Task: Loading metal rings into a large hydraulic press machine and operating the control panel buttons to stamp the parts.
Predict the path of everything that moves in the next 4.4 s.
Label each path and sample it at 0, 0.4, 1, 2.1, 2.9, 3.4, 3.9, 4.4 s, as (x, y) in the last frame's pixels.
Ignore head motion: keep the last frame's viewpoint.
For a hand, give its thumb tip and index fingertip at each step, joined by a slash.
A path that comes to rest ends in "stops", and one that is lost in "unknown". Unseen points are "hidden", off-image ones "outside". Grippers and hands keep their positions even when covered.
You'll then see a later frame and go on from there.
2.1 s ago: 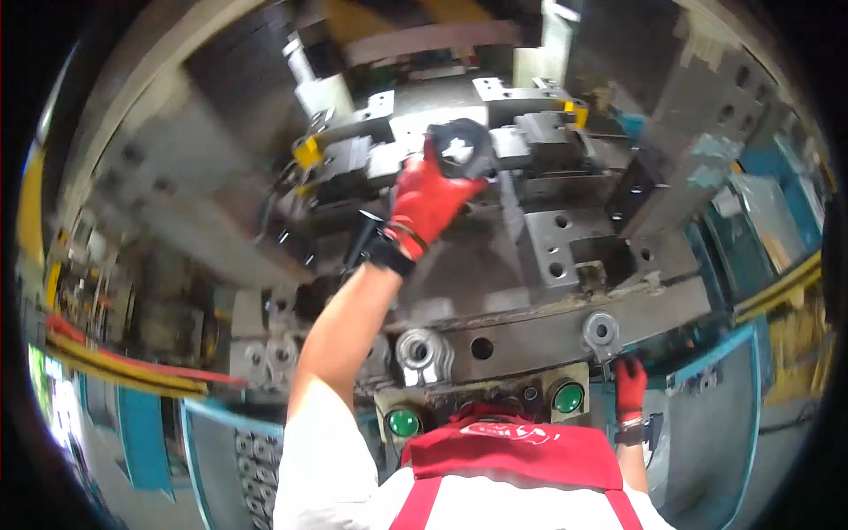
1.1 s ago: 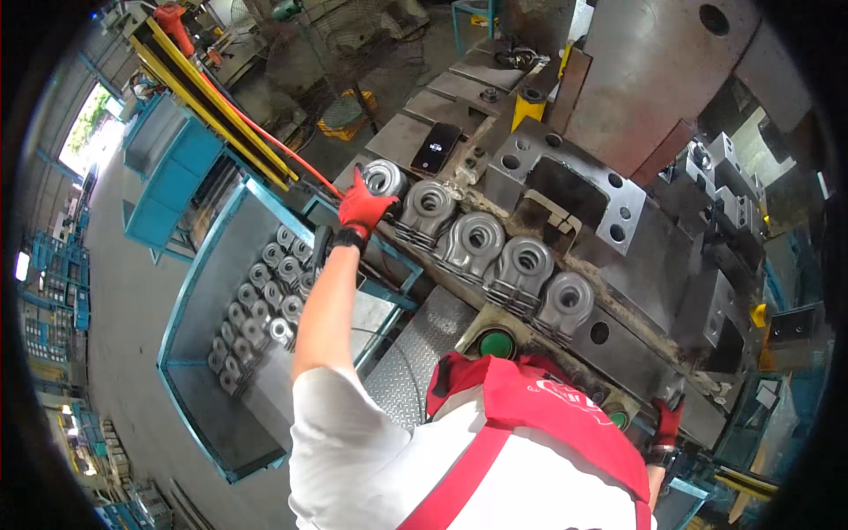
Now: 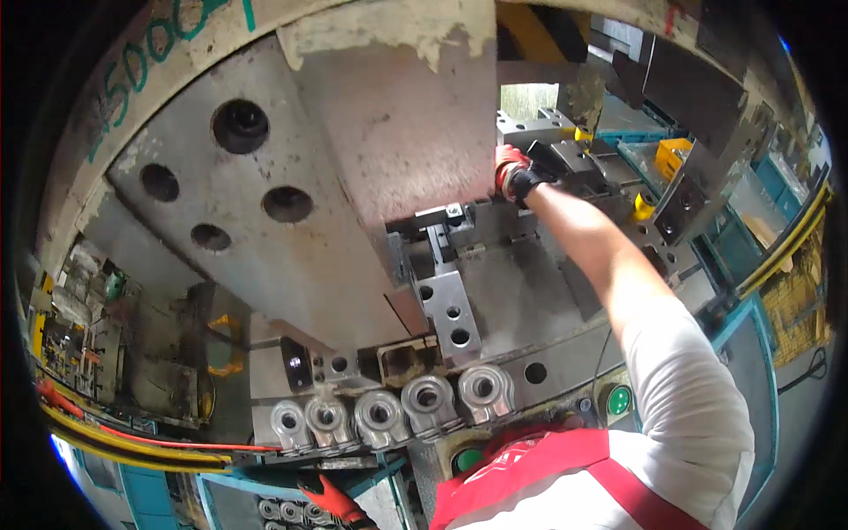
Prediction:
stamped metal ring: hidden hidden (475, 165) (475, 165) (475, 165) (475, 165) (477, 160) (559, 244)
left hand: (321, 478)/(298, 479) (343, 483)/(324, 489) (372, 482)/(351, 484) (453, 461)/(421, 455) (457, 468)/(431, 458) (509, 241)/(472, 207) (499, 171)/(447, 151) (564, 285)/(510, 223)
right hand: (472, 180)/(496, 146) (457, 189)/(462, 171) (504, 287)/(513, 238) (601, 400)/(626, 380) (602, 400)/(626, 381) (598, 387)/(625, 369) (595, 391)/(624, 373) (604, 380)/(625, 361)

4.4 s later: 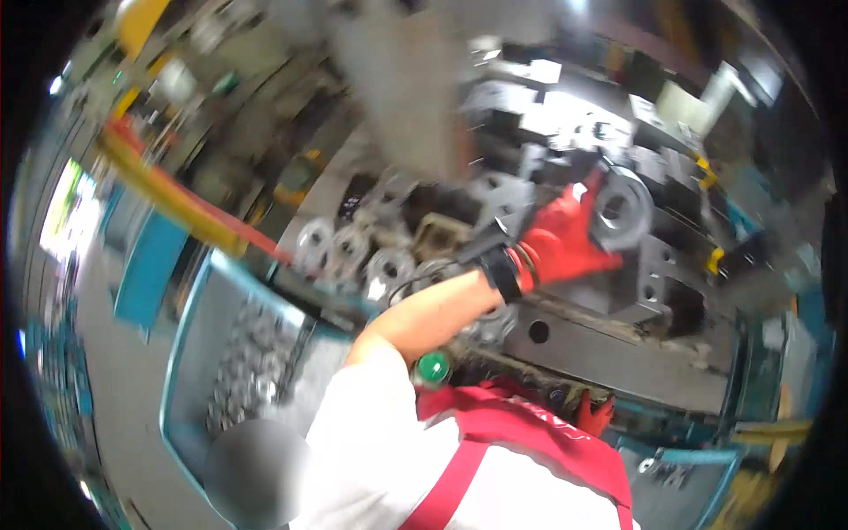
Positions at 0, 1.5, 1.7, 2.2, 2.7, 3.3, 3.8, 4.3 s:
stamped metal ring: (619, 209) (364, 347) (301, 290) (311, 243) (313, 242) (325, 240) (314, 265) (283, 358)
stack of metal rings: (311, 249) (311, 249) (311, 249) (311, 249) (315, 246) (328, 244) (318, 269) (289, 360)
left hand: (604, 253)/(586, 166) (370, 369)/(362, 345) (326, 306)/(277, 281) (332, 255)/(298, 232) (318, 252)/(292, 264) (321, 248)/(306, 249) (308, 278)/(297, 271) (286, 380)/(282, 370)
right hand: (585, 393)/(614, 392) (612, 386)/(625, 380) (629, 393)/(640, 390) (563, 379)/(576, 372) (551, 331)/(566, 316) (510, 364)/(520, 354) (499, 366)/(508, 356) (433, 345)/(444, 333)

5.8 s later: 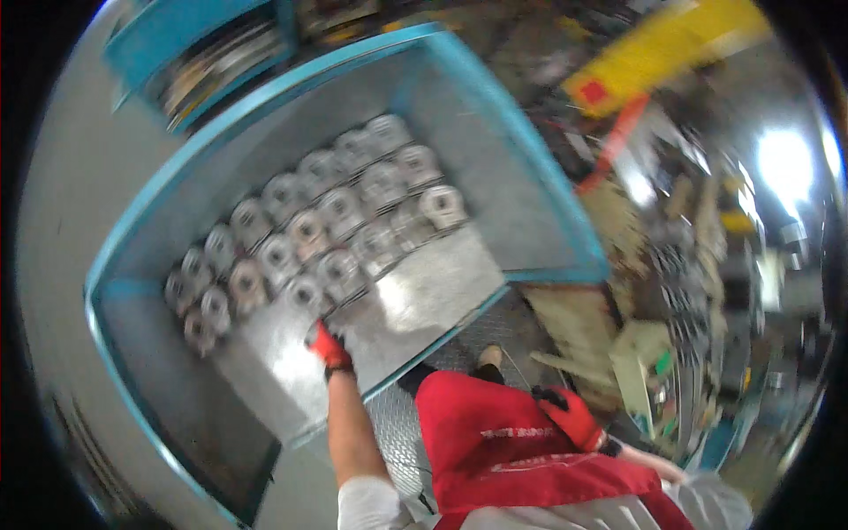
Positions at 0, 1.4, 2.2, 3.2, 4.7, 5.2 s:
stack of metal rings: hidden (670, 239) (601, 313) (272, 329) stops
left hand: (318, 323)/(311, 330) (632, 235)/(632, 231) (539, 320)/(542, 310) (286, 340)/(286, 330) (661, 275)/(658, 277) (625, 288)/(628, 285)
right hand: (542, 406)/(539, 391) (640, 378)/(632, 372) (629, 372)/(621, 363) (504, 413)/(498, 400) (621, 392)/(617, 381) (625, 393)/(620, 382)

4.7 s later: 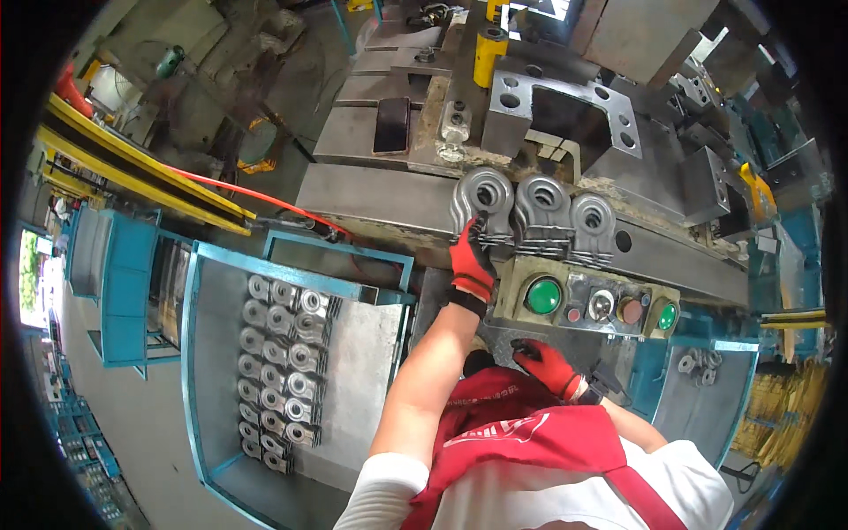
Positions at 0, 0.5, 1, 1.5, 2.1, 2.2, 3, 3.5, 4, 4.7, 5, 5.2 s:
stack of metal rings: (482, 203) (473, 231) (361, 412) (309, 469) (298, 453) stops
stack of metal rings: (543, 212) (543, 212) (543, 212) (543, 212) (543, 212) (543, 212) (543, 212) (537, 208) (506, 222) (497, 229) stops
stamped metal ring: (543, 200) (543, 200) (543, 200) (543, 200) (543, 200) (543, 200) (543, 200) (551, 185) (543, 201) (536, 214) (537, 229) (533, 229)
left hand: (474, 216)/(481, 215) (452, 260)/(457, 251) (380, 414)/(382, 404) (336, 467)/(333, 463) (323, 442)/(327, 437) (324, 443)/(332, 441) (486, 286)/(501, 277) (534, 217)/(538, 214) (495, 236)/(491, 229) (486, 241)/(488, 235) (480, 240)/(482, 236) (466, 228)/(484, 224)
right hand: (517, 360)/(519, 343) (523, 358)/(520, 344) (472, 365)/(468, 352) (409, 443)/(411, 430) (394, 449)/(395, 436) (390, 450)/(391, 437) (494, 375)/(493, 357) (545, 341)/(543, 328) (539, 208)/(555, 177) (535, 208)/(525, 179) (556, 225)/(546, 196) (550, 229)/(546, 200)

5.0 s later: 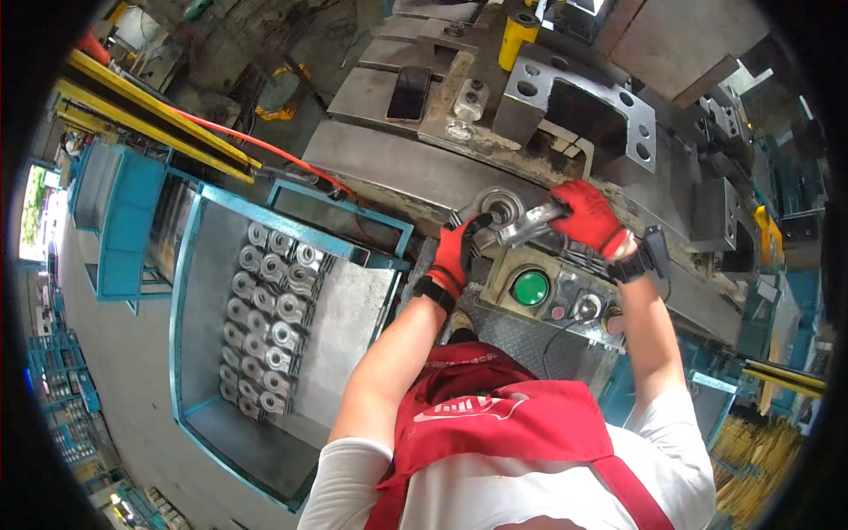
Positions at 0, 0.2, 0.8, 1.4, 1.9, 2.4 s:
stack of metal rings: (494, 213) (491, 214) (489, 208) (492, 211) (373, 315) (296, 416)
stamped metal ring: (535, 221) (531, 221) (496, 196) (495, 203) (371, 312) (291, 416)
left hand: (479, 220)/(482, 217) (466, 206)/(485, 205) (463, 191)/(494, 191) (469, 211)/(484, 208) (366, 324)/(372, 310) (299, 427)/(300, 417)
right hand: (557, 221)/(552, 190) (549, 224)/(551, 194) (508, 188)/(510, 160) (504, 199)/(516, 179) (433, 281)/(421, 262) (393, 386)/(395, 373)

